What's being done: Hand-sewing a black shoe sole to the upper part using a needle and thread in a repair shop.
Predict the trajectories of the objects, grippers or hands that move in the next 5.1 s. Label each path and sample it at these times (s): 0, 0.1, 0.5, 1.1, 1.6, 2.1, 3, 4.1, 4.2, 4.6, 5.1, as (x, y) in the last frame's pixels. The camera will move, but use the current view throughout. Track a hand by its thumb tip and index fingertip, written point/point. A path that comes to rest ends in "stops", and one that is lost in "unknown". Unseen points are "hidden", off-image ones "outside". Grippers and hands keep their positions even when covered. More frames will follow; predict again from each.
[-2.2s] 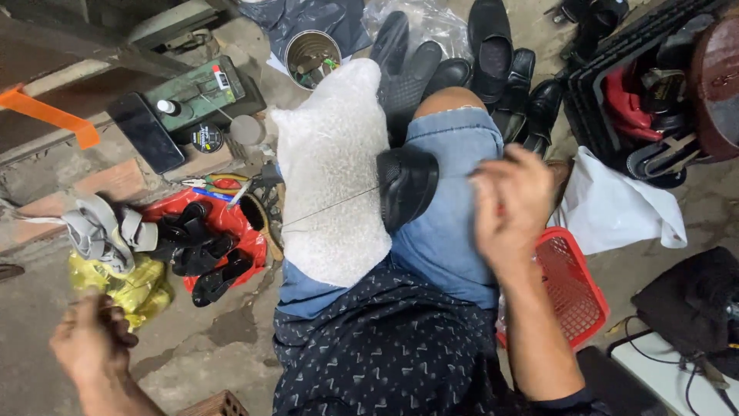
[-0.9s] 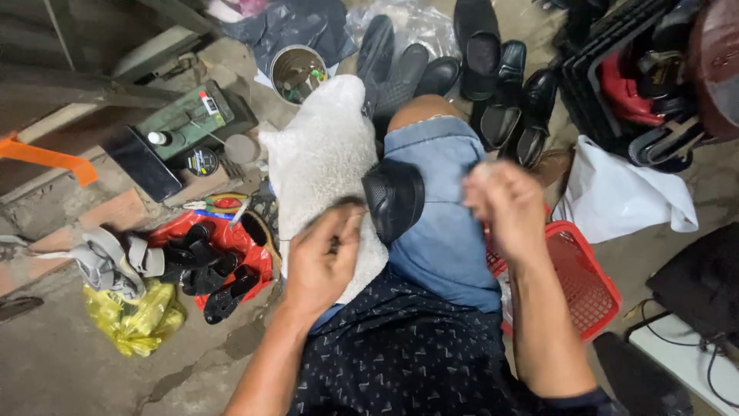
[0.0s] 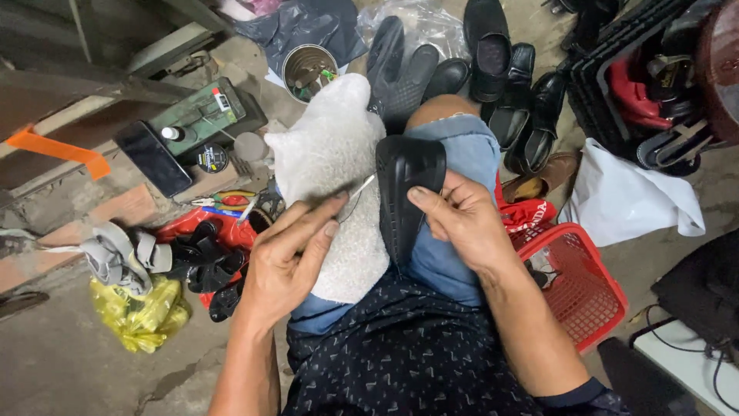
black leather shoe: (408, 191) (406, 191) (407, 185) (408, 185) (409, 177) (411, 178) (378, 196) (391, 195) (392, 194) (400, 190) (407, 184)
wooden-handled sewing awl: (346, 199) (350, 196) (362, 177) (371, 168) hidden hidden (346, 159) (353, 167) (355, 165) (355, 159) (310, 150)
black sewing thread: (350, 208) (350, 208) (350, 208) (350, 208) (350, 208) (341, 216) (325, 230) (336, 223) stops
left hand: (334, 224)/(349, 198) (337, 219)/(354, 195) (336, 204)/(356, 178) (337, 207)/(365, 169) (284, 192)/(348, 181) (336, 173)/(323, 201) (285, 183)/(331, 171) (324, 170)/(343, 184) (323, 170)/(348, 186) (354, 172)/(352, 157) (249, 186)/(244, 218)
right hand: (416, 195)/(410, 184) (412, 195)/(408, 184) (406, 198)/(406, 178) (404, 199)/(407, 179) (398, 196)/(398, 185) (396, 192)/(400, 196) (421, 205)/(425, 194) (389, 185)/(382, 161) (390, 185)/(385, 161) (413, 180)/(404, 177) (432, 181)/(424, 184)

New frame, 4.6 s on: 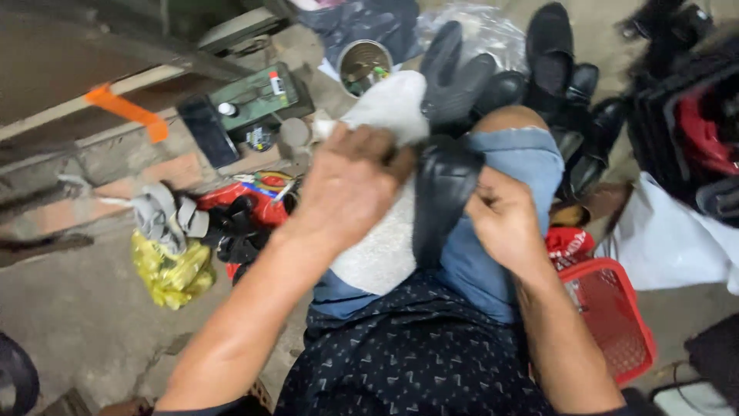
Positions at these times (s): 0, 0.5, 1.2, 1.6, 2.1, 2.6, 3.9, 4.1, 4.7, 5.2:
black leather shoe: (443, 194) (451, 189) (472, 191) (472, 190) (471, 183) (469, 175) (447, 196) (447, 196) (434, 206) (448, 195)
wooden-handled sewing awl: (404, 156) (362, 141) (362, 141) (362, 141) (362, 141) (362, 141) (349, 171) (350, 181) (387, 199) (330, 228)
black sewing thread: (371, 217) (371, 219) (371, 219) (371, 219) (371, 219) hidden (389, 170) (403, 194) (411, 179) (384, 194)
left hand: (401, 169)/(402, 154) (298, 168)/(287, 197) (220, 130)/(171, 120) (222, 130)/(176, 118) (223, 136)/(182, 131) (400, 185)/(414, 148) (382, 200)/(344, 184) (386, 187)/(374, 194) (400, 206)/(384, 211) (342, 219)/(326, 249)
right hand: (457, 186)/(448, 182) (476, 190)/(467, 191) (486, 202)/(495, 183) (486, 199)/(494, 181) (486, 189)/(492, 170) (478, 188)/(478, 198) (480, 194)/(475, 179) (529, 198)/(532, 175) (417, 187)/(432, 135) (482, 186)/(494, 156)

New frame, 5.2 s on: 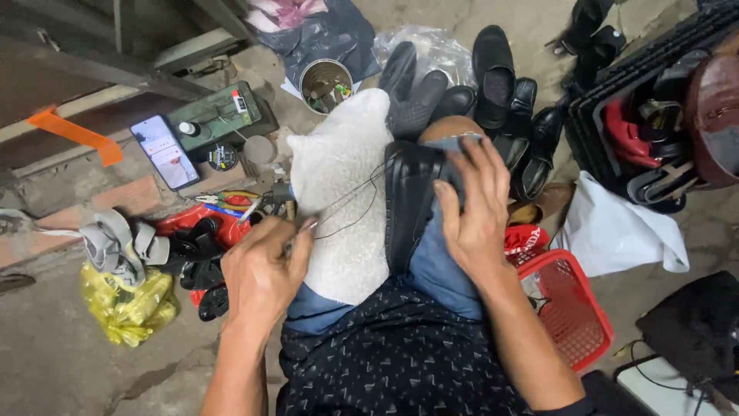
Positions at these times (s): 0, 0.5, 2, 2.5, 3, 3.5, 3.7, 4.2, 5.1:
black leather shoe: (409, 199) (409, 199) (409, 199) (409, 199) (408, 196) (399, 214) (403, 213) (410, 220) (410, 206)
wooden-handled sewing awl: (298, 235) (367, 189) (361, 191) (375, 178) (320, 189) (365, 191) (366, 195) (372, 197) (386, 171)
black sewing thread: (349, 199) (377, 177) (374, 195) (379, 194) (351, 172) (369, 177) (377, 180) (377, 180) hidden
left hand: (309, 225)/(295, 256) (388, 203)/(365, 177) (378, 176)/(381, 185) (388, 165)/(400, 159) (327, 202)/(326, 166) (344, 222)/(358, 197) (340, 229)/(353, 204) (338, 230)/(360, 206) (321, 203)/(386, 175)
right hand: (439, 183)/(447, 154) (523, 193)/(525, 209) (551, 140)/(533, 158) (527, 162)/(524, 184) (405, 219)/(412, 181) (407, 192)/(402, 186) (396, 206)/(401, 196) (401, 217)/(404, 206) (398, 206)/(399, 194)

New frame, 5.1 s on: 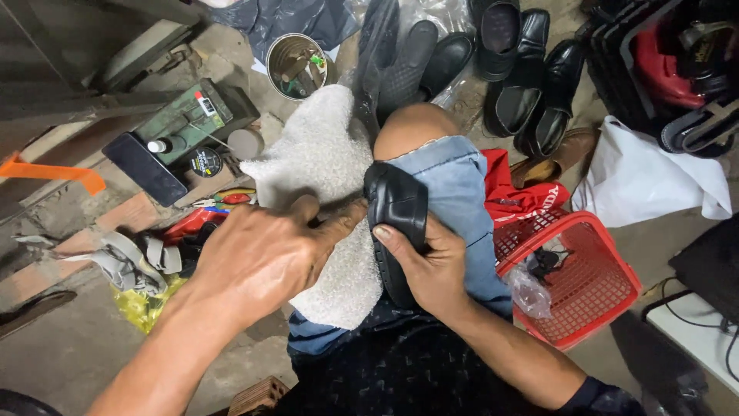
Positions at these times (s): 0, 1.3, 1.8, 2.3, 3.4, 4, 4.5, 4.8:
black leather shoe: (396, 225) (372, 244) (370, 238) (372, 238) (378, 234) (389, 232) (383, 234) (386, 228)
wooden-handled sewing awl: (358, 203) (324, 222) (326, 219) (328, 214) (299, 213) (291, 226) (330, 233) (332, 251)
black sewing thread: hidden (410, 260) (327, 247) (332, 245) (337, 219) (336, 220) (328, 219) (319, 241)
left hand: (295, 243)/(363, 199) (330, 233)/(313, 240) (317, 230)/(325, 230) (314, 227)/(325, 225) (337, 224)/(282, 231) (289, 228)/(306, 243) (347, 227)/(349, 215) (343, 245)/(339, 263)
right hand: (381, 232)/(382, 215) (424, 258)/(423, 245) (382, 210)/(372, 199) (359, 207)/(352, 197) (405, 203)/(384, 204) (473, 215)/(469, 194) (356, 230)/(344, 183) (357, 224)/(345, 177)

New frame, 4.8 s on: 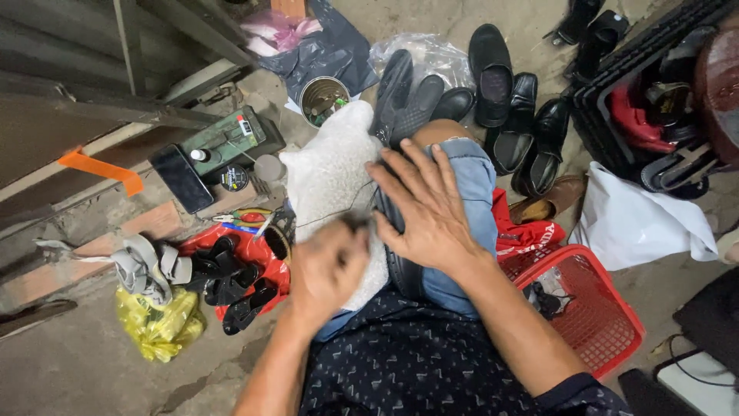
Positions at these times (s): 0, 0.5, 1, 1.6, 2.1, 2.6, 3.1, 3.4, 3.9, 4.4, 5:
wooden-handled sewing awl: (350, 237) (338, 232) (352, 217) (170, 328) (297, 236) (350, 227) (378, 230) (381, 222) (302, 241) (357, 220) (357, 214)
black sewing thread: (346, 206) (353, 201) (358, 202) (336, 210) (349, 200) (365, 224) (391, 231) (391, 222) (341, 202) hidden hidden
left hand: (360, 231)/(355, 249) (347, 224)/(333, 225) (353, 215)/(351, 205) (166, 308)/(165, 332) (311, 220)/(307, 204) (364, 209)/(368, 207) (382, 208)/(382, 211) (385, 202)/(384, 204) (316, 237)/(308, 212) (342, 250)/(356, 229) (335, 245)/(356, 225)
right hand: (375, 212)/(368, 167) (419, 226)/(428, 174) (486, 215)/(492, 188) (451, 193)/(463, 202) (545, 203)/(529, 222) (541, 201)/(534, 211) (523, 239)/(517, 247) (519, 260)/(515, 268) (394, 223)/(399, 197) (398, 222)/(396, 212) (400, 221)/(398, 206)

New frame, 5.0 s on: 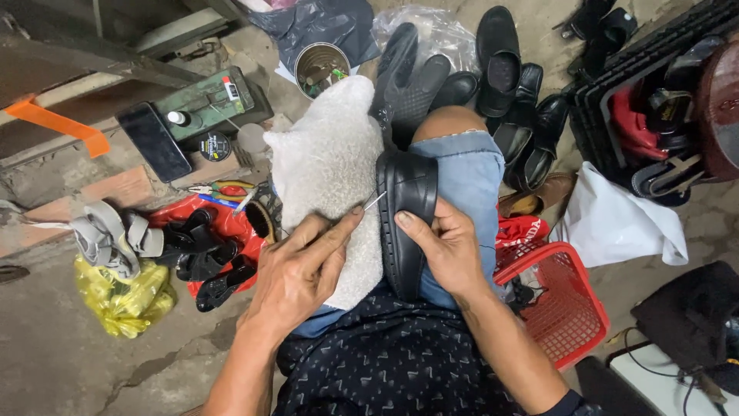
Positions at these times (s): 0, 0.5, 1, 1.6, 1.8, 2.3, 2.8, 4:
wooden-handled sewing awl: (365, 207) (370, 192) (373, 183) (374, 191) (379, 191) (386, 187) (358, 187) (364, 198)
left hand: (339, 238)/(364, 219) (336, 235)/(364, 194) (335, 209)/(366, 181) (332, 224)/(368, 189) (315, 226)/(376, 187) (323, 215)/(384, 186) (348, 199)/(357, 183) (368, 198)/(355, 216)
right hand: (405, 215)/(403, 198) (396, 218)/(400, 196) (397, 212)/(399, 201) (400, 217)/(404, 190) (402, 215)/(403, 194) (402, 206)/(406, 188) (444, 223)/(440, 200) (405, 189)/(395, 177)

